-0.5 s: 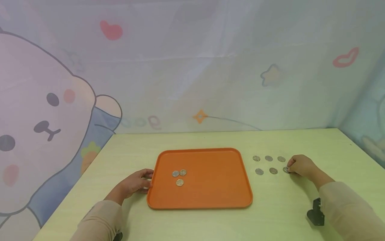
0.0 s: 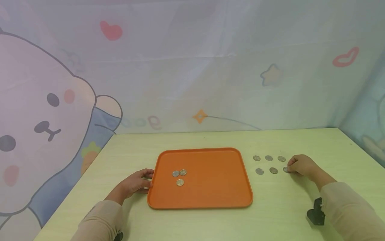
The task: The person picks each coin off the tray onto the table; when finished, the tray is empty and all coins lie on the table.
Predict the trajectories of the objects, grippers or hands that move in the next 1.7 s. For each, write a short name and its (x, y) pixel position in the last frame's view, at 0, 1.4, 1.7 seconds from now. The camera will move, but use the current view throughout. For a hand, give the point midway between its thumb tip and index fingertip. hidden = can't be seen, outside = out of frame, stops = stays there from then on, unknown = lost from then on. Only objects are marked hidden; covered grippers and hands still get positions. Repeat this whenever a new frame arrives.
right hand: (281, 166) (236, 151) (224, 151)

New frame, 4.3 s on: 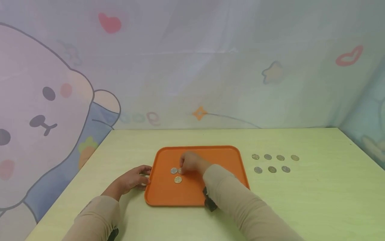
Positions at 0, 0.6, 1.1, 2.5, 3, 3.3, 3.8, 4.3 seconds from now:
brass-colored coin: (181, 170) (183, 170) (183, 166) (226, 159) (252, 160) (264, 161) (285, 162) (299, 163)
right hand: (181, 167) (183, 164) (182, 161) (223, 154) (247, 155) (258, 157) (278, 158) (291, 161)

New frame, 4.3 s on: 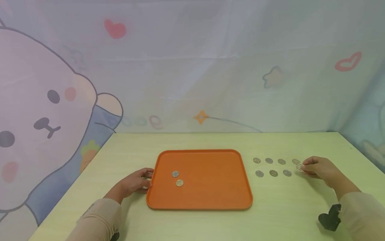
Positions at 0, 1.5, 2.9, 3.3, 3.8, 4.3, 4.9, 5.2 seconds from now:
right hand: (292, 165) (295, 168) (246, 152) (227, 155) (205, 162) (187, 172) (181, 177) (180, 179)

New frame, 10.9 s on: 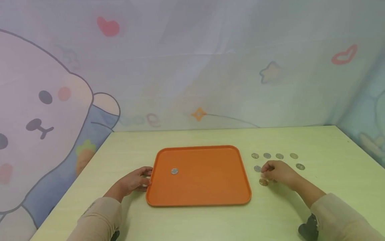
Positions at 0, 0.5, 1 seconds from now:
right hand: (256, 171) (241, 163) (225, 161)

